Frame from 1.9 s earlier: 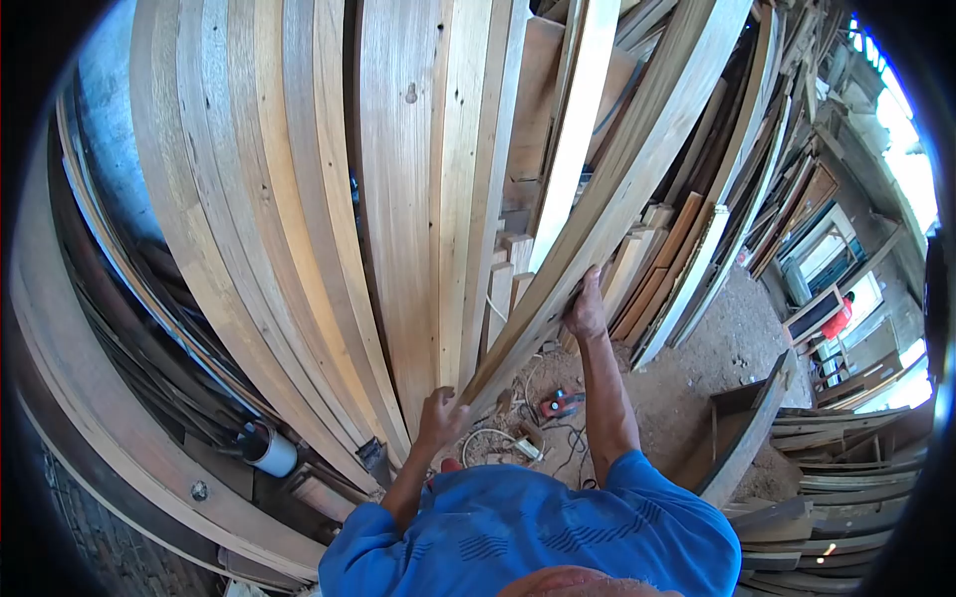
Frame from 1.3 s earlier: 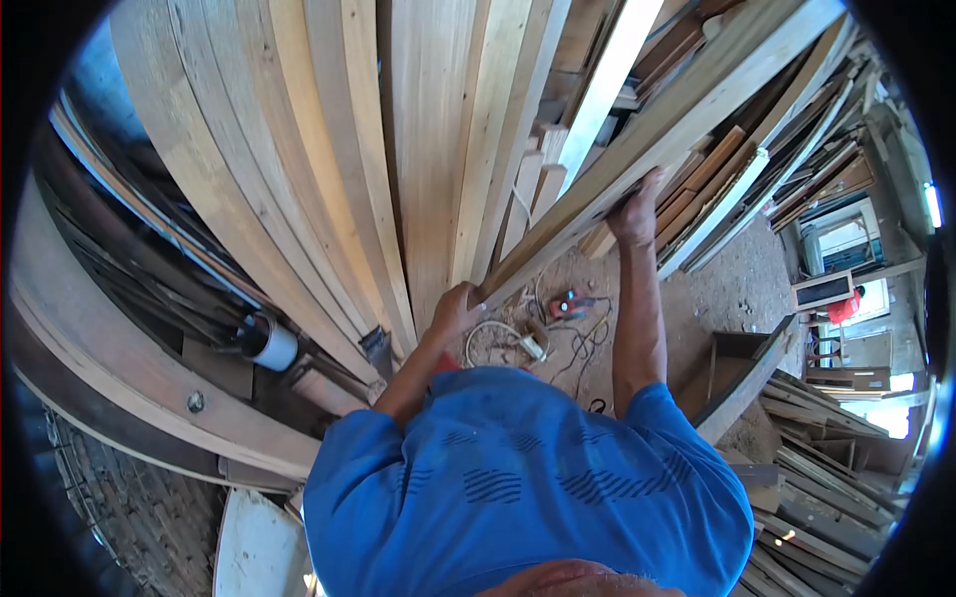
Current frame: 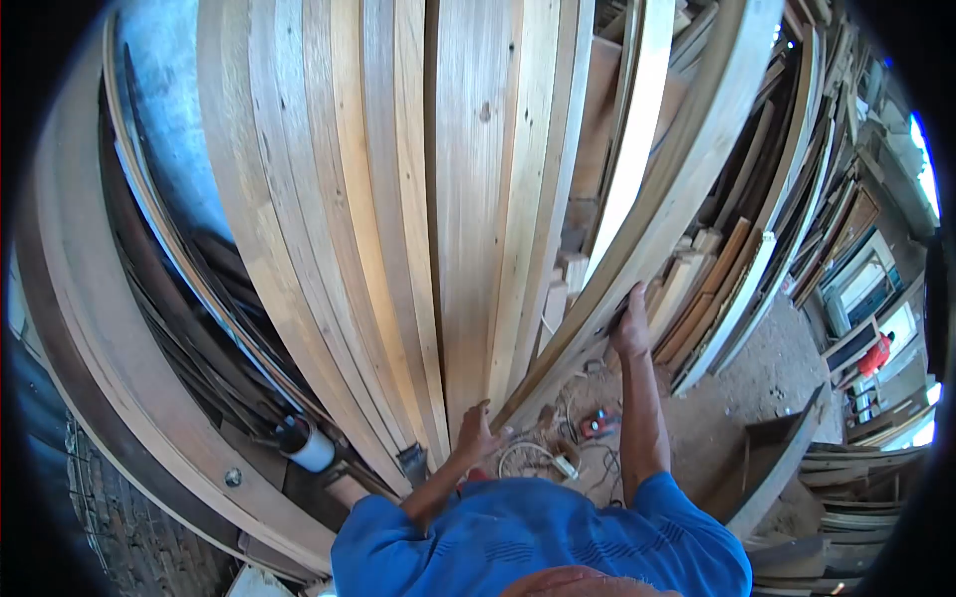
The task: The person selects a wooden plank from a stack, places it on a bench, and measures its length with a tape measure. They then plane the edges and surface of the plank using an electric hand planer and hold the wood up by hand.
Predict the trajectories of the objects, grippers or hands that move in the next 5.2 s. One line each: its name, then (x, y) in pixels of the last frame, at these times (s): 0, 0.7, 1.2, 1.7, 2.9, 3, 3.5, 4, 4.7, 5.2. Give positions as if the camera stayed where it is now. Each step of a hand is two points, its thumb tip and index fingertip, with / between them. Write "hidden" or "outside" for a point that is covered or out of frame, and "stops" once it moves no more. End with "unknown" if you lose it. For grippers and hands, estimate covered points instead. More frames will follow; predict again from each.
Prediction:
wooden plank with mortise holes: (635, 254) (525, 198) (468, 197) (459, 188) (456, 192) (457, 195) (449, 216) (427, 212) (427, 212) hidden
left hand: (507, 427)/(486, 401) (492, 380)/(456, 355) (496, 359)/(453, 338) (494, 286)/(444, 270) (471, 245)/(434, 244) (472, 247)/(434, 247) (490, 336)/(440, 323) (485, 501)/(477, 499) (602, 529)/(594, 527) (635, 544)/(632, 538)
right hand: (641, 284)/(612, 271) (525, 239)/(512, 251) (479, 253)/(493, 254) (488, 257)/(495, 266) (491, 260)/(504, 268) (491, 259)/(502, 267) (528, 419)/(531, 419) (593, 505)/(593, 507) outside outside

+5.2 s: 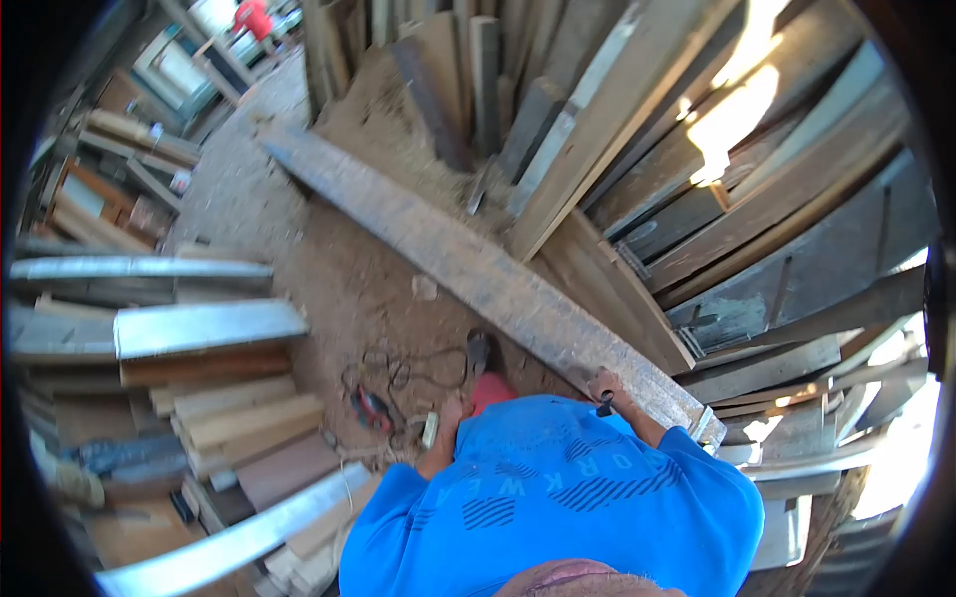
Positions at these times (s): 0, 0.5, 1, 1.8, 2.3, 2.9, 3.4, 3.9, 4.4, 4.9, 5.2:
long wooden plank with a seam: (620, 104) (620, 104) (620, 104) (646, 59) (624, 70) (552, 22) (435, 27) (362, 91) (315, 93) (328, 118) (326, 95)
left hand: (468, 397)/(463, 398) (420, 306)/(417, 310) (530, 158)/(526, 138) (664, 68)/(642, 19) (655, 70)/(633, 21) (568, 73)/(544, 15) (486, 88)/(460, 45) (423, 69)/(414, 59) (390, 102)/(371, 87) (409, 129)/(399, 103) (389, 101)/(379, 80)
right hand: (591, 380)/(598, 377) (541, 333)/(554, 336) (580, 345)/(580, 352) (576, 376)/(591, 390) (610, 352)/(612, 366) (559, 185)/(579, 179) (483, 157)/(508, 138) (474, 198)/(490, 179) (445, 129)/(449, 115) (442, 120)/(437, 141) (425, 98)/(416, 125)

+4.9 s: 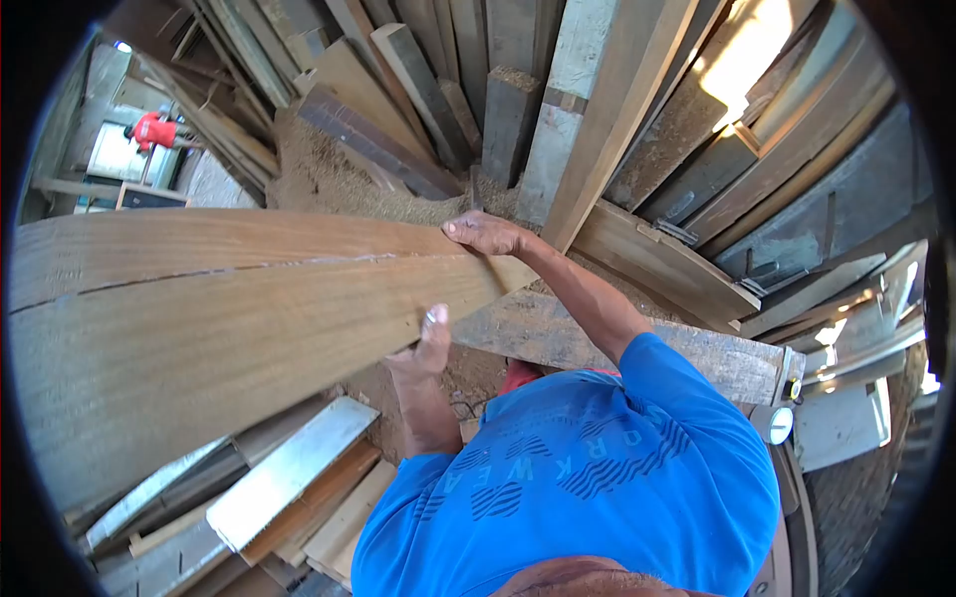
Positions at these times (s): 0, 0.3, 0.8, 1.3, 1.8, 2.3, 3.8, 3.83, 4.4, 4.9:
long wooden plank with a seam: (299, 298) (275, 262) (221, 245) (260, 292) (277, 275) (382, 291) (579, 330) stops
left hand: (433, 310)/(398, 286) (382, 290)/(342, 260) (213, 322)/(171, 287) (186, 350)/(172, 314) (257, 321)/(261, 298) (371, 323)/(381, 308) (473, 358)/(467, 312) (476, 358)/(469, 313) (527, 374)/(523, 326) (538, 364)/(523, 322)
right hand: (443, 228)/(443, 244) (402, 206)/(405, 235) (346, 191)/(370, 229) (295, 274)/(347, 269) (422, 304)/(453, 303) (504, 331)/(535, 331) (570, 427)/(580, 424) (574, 434)/(581, 433) (610, 476)/(609, 479) (669, 448)/(666, 450)

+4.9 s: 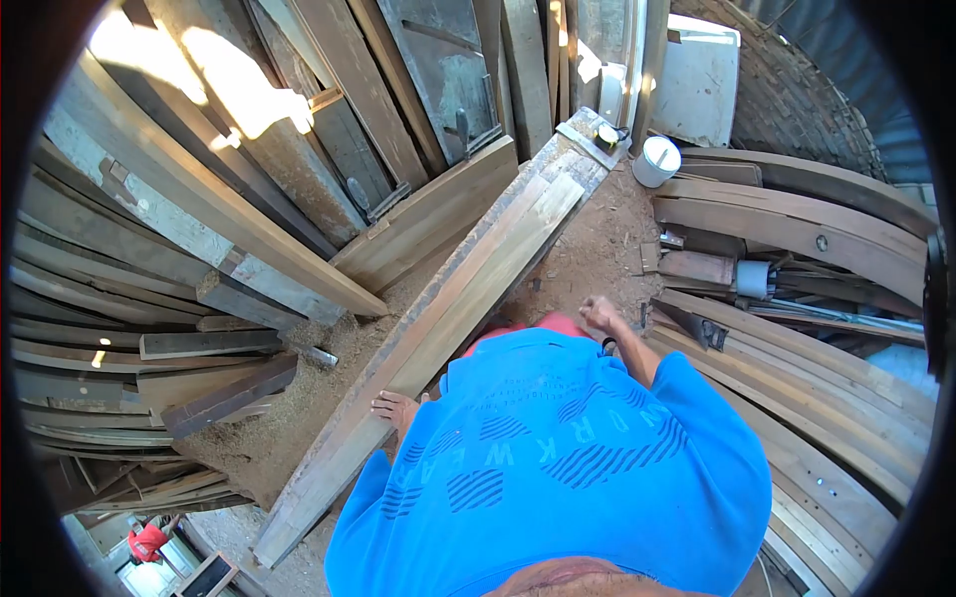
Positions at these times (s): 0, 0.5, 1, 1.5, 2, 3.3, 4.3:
yellow tape measure: (606, 136) (606, 136) (598, 135) (549, 186) (491, 280) (516, 306) (535, 281)
left hand: (422, 398)/(378, 393) (483, 317)/(448, 296) (548, 243)/(511, 227) (533, 233)/(535, 239) (486, 295)/(495, 295) (386, 447)/(393, 442) (361, 450)/(363, 446)
right hand: (580, 310)/(584, 312) (614, 168)/(631, 151) (597, 143)/(598, 117) (539, 185)/(533, 187) (494, 298)/(467, 279) (557, 258)/(549, 256) (538, 281)/(526, 277)

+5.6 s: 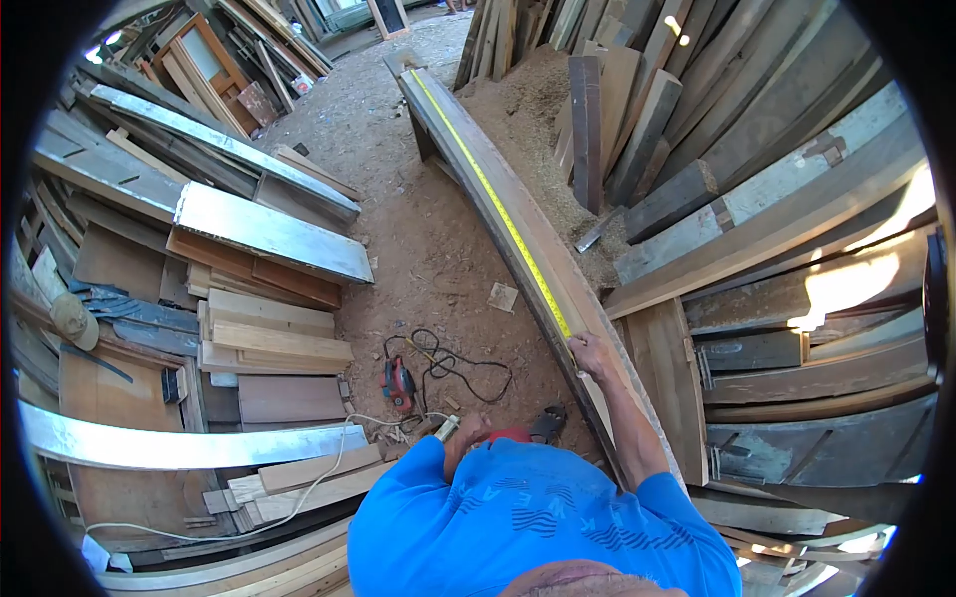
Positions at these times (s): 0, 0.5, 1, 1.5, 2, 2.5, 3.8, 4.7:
yellow tape measure: (574, 345) (575, 335) (577, 339) (622, 403) (672, 505) (683, 522) stops
left hand: (486, 428)/(486, 428) (495, 424)/(494, 423) (501, 427)/(499, 432) (519, 407)/(511, 390) (610, 426)/(618, 391) (615, 427)/(619, 390) unknown
right hand: (570, 340)/(575, 337) (573, 334)/(577, 331) (571, 340)/(579, 334) (611, 402)/(621, 392) (664, 509)/(676, 497) (677, 527)/(688, 515) stops

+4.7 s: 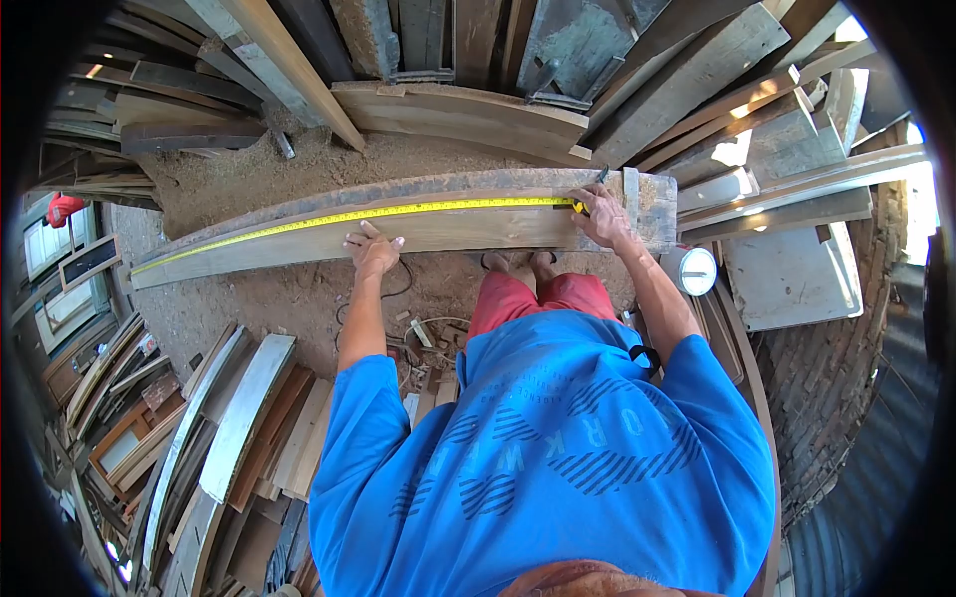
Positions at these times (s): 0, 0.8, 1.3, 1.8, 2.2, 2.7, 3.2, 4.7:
yellow tape measure: (580, 206) (580, 207) (579, 206) (580, 207) (580, 206) (579, 206) (579, 205) (528, 230)
right hand: (578, 218)/(573, 194) (579, 217)/(573, 194) (578, 218)/(572, 193) (578, 219)/(572, 193) (577, 218)/(572, 193) (578, 218)/(572, 193) (578, 218)/(571, 193) (523, 236)/(511, 221)

